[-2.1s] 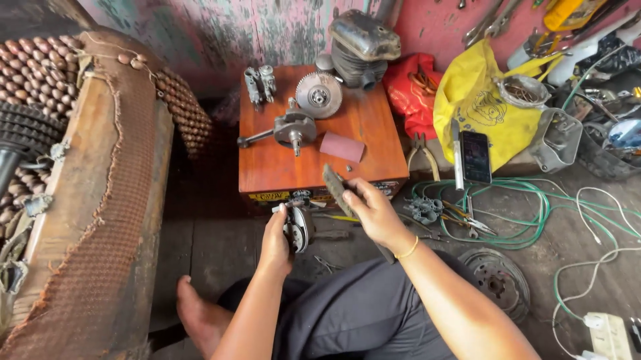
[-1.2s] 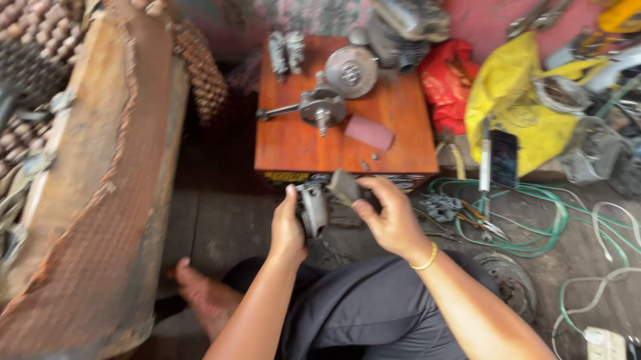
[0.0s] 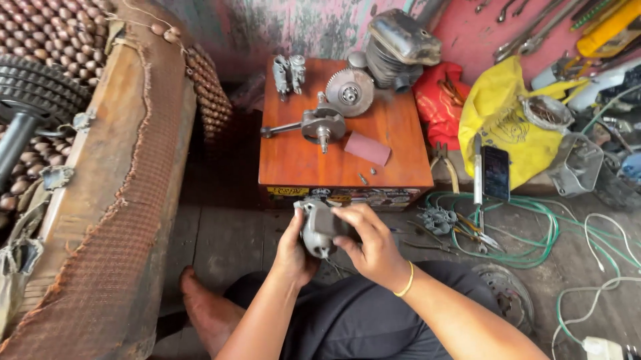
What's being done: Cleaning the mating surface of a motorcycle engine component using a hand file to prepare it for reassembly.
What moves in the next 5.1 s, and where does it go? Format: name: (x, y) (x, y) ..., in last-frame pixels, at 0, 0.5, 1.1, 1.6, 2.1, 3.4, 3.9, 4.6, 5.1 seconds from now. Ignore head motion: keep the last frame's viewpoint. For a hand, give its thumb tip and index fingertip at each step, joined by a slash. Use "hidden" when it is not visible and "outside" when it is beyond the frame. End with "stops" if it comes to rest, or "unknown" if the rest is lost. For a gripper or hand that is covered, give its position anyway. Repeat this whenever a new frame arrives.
small silver metal carburetor bowl: (314, 230) (309, 231) (305, 221) (309, 224) (298, 216) (285, 214) (251, 213) (272, 214) (257, 214)
wire brush with flat grey handle: (335, 224) (335, 224) (323, 232) (357, 205) (321, 215) (311, 219) (349, 203) (300, 238) (295, 244)
left hand: (295, 210)/(319, 208) (281, 219)/(308, 197) (281, 206)/(300, 189) (288, 206)/(308, 197) (289, 201)/(292, 194) (274, 198)/(274, 192) (214, 212)/(243, 176) (246, 212)/(273, 188) (226, 208)/(252, 191)
right hand: (332, 237)/(329, 208) (327, 238)/(327, 209) (322, 250)/(322, 221) (348, 215)/(358, 192) (315, 234)/(326, 206) (327, 246)/(317, 208) (359, 233)/(354, 191) (316, 266)/(303, 226) (321, 276)/(304, 242)

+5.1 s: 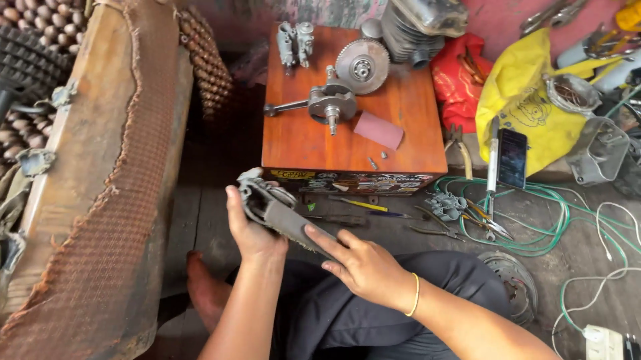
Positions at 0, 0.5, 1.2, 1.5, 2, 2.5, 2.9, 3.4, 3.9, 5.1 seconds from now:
small silver metal carburetor bowl: (260, 198) (275, 201) (289, 207) (275, 201) (292, 207) (267, 200) (242, 189) (261, 195) (248, 192) (255, 187)
wire brush with flat grey handle: (301, 230) (299, 219) (306, 210) (300, 207) (298, 195) (288, 205) (291, 215) (290, 205) (293, 214) (300, 208)
left hand: (228, 191)/(255, 173) (242, 191)/(272, 179) (254, 184)/(282, 183) (241, 190)/(269, 182) (263, 190)/(288, 180) (229, 182)/(257, 175) (206, 177)/(233, 172) (221, 176)/(249, 174) (206, 180)/(242, 170) (221, 174)/(246, 170)
right hand: (327, 264)/(310, 228) (324, 254)/(308, 221) (326, 244)/(316, 207) (329, 245)/(319, 214) (325, 234)/(311, 206) (326, 246)/(309, 214) (329, 253)/(310, 220) (325, 244)/(307, 211) (331, 253)/(311, 221) (333, 242)/(316, 207)

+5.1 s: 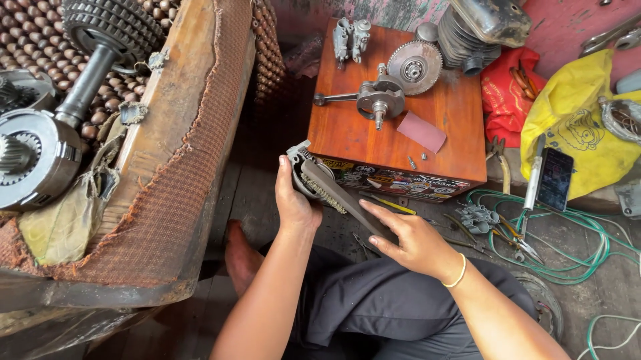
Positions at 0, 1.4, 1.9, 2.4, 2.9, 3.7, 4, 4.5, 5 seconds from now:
small silver metal carburetor bowl: (306, 173) (313, 183) (329, 189) (355, 214) (363, 216) (371, 216) (371, 212) (366, 223) (370, 221)
wire brush with flat grey handle: (346, 200) (359, 189) (372, 177) (364, 242) (383, 227) (378, 230) (384, 226) (421, 200) (375, 239)
left hand: (280, 156)/(302, 156) (301, 164)/(305, 162) (316, 177)/(327, 163) (348, 201)/(371, 191) (362, 208)/(383, 203) (368, 213)/(389, 203) (371, 210)/(390, 201) (367, 206)/(383, 196) (374, 214)/(383, 209)
right hand: (371, 237)/(360, 202) (377, 221)/(374, 201) (384, 219)/(388, 192) (386, 187)/(404, 212) (415, 174)/(432, 192) (409, 179)/(426, 199) (420, 175)/(436, 198) (450, 168)/(463, 189) (403, 195)/(413, 201)

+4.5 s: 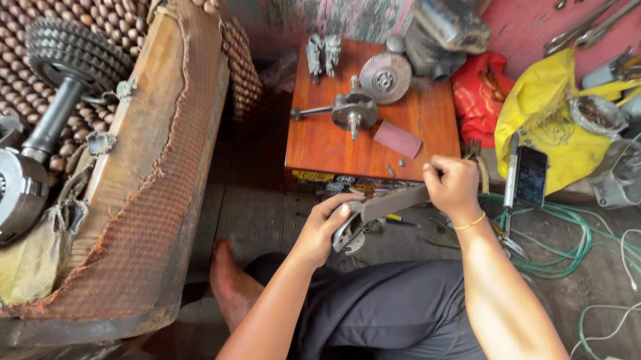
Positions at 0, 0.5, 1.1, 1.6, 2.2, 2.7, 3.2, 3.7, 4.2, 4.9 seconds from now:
small silver metal carburetor bowl: (350, 228) (355, 226) (348, 228) (354, 231) (354, 232) (347, 224) (318, 198) (313, 199) (318, 198) (302, 188)
wire brush with flat grey handle: (404, 200) (361, 243) (386, 219) (408, 210) (419, 199) (406, 196) (401, 154) (356, 211) (347, 219) (364, 197)
left hand: (349, 211)/(365, 200) (358, 218)/(368, 213) (372, 213)/(362, 203) (364, 219)/(372, 215) (359, 219)/(368, 214) (352, 209)/(360, 203) (304, 182)/(320, 173) (312, 186)/(317, 181) (319, 195)/(316, 193) (287, 177)/(295, 162)
right hand: (428, 167)/(443, 186) (384, 197)/(395, 202) (411, 179)/(428, 194) (429, 162)/(449, 180) (445, 159)/(459, 176) (439, 154)/(457, 174) (416, 191)/(416, 191) (384, 238)/(367, 213) (369, 244)/(353, 221) (381, 232)/(377, 193)

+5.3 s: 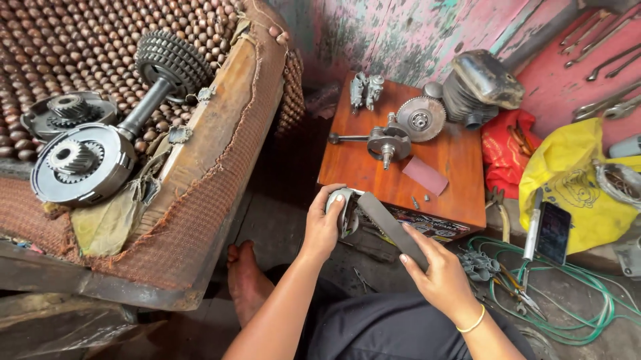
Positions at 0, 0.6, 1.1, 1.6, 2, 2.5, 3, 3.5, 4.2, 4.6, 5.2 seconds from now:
small silver metal carburetor bowl: (345, 210) (340, 206) (337, 206) (341, 204) (349, 210) (330, 203) (340, 207) (341, 211) (347, 214) (357, 216) (360, 229)
wire brush with flat grey handle: (394, 230) (386, 220) (383, 230) (376, 230) (377, 239) (387, 231) (373, 237) (370, 240) (405, 217) (414, 212) (390, 221)
left hand: (341, 199)/(346, 188) (338, 197)/(337, 188) (329, 194)/(335, 183) (341, 195)/(343, 184) (358, 205)/(356, 199) (326, 187)/(336, 181) (348, 204)/(352, 198) (349, 211)/(350, 205) (333, 204)/(349, 182) (351, 208)/(354, 183) (356, 202)/(370, 193)
right hand: (404, 260)/(407, 227) (400, 251)/(399, 222) (392, 262)/(393, 227) (387, 262)/(383, 229) (390, 264)/(385, 240) (394, 261)/(389, 222) (386, 263)/(378, 238) (384, 265)/(377, 245) (409, 249)/(417, 219) (419, 240)/(420, 222) (409, 209)/(414, 233)

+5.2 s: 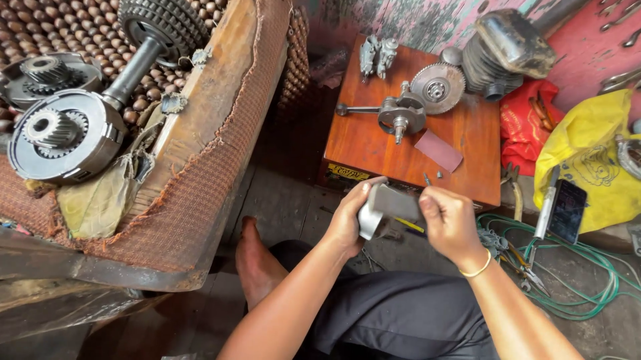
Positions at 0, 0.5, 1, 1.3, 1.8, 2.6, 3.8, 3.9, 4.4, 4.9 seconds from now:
small silver metal carburetor bowl: (370, 213) (378, 213) (384, 217) (385, 223) (388, 216) (394, 228) (393, 232) (390, 227) (383, 222) (388, 208)
wire brush with flat grey handle: (403, 206) (395, 238) (376, 253) (382, 256) (397, 236) (423, 210) (406, 227) (429, 205) (418, 220) (430, 177)
left hand: (367, 185)/(381, 175) (369, 193)/(381, 181) (387, 206)/(396, 191) (382, 205)/(394, 195) (382, 202)/(398, 190) (364, 220)/(390, 171) (389, 209)/(402, 186) (378, 203)/(394, 180) (377, 198)/(393, 174) (379, 206)/(383, 171)
right hand: (424, 194)/(427, 220) (410, 204)/(421, 220) (398, 215)/(417, 236) (405, 214)/(420, 236) (424, 210)/(424, 222) (453, 186)/(463, 213) (437, 195)/(435, 216) (461, 182)/(461, 209) (440, 191)/(438, 220) (403, 207)/(410, 192)

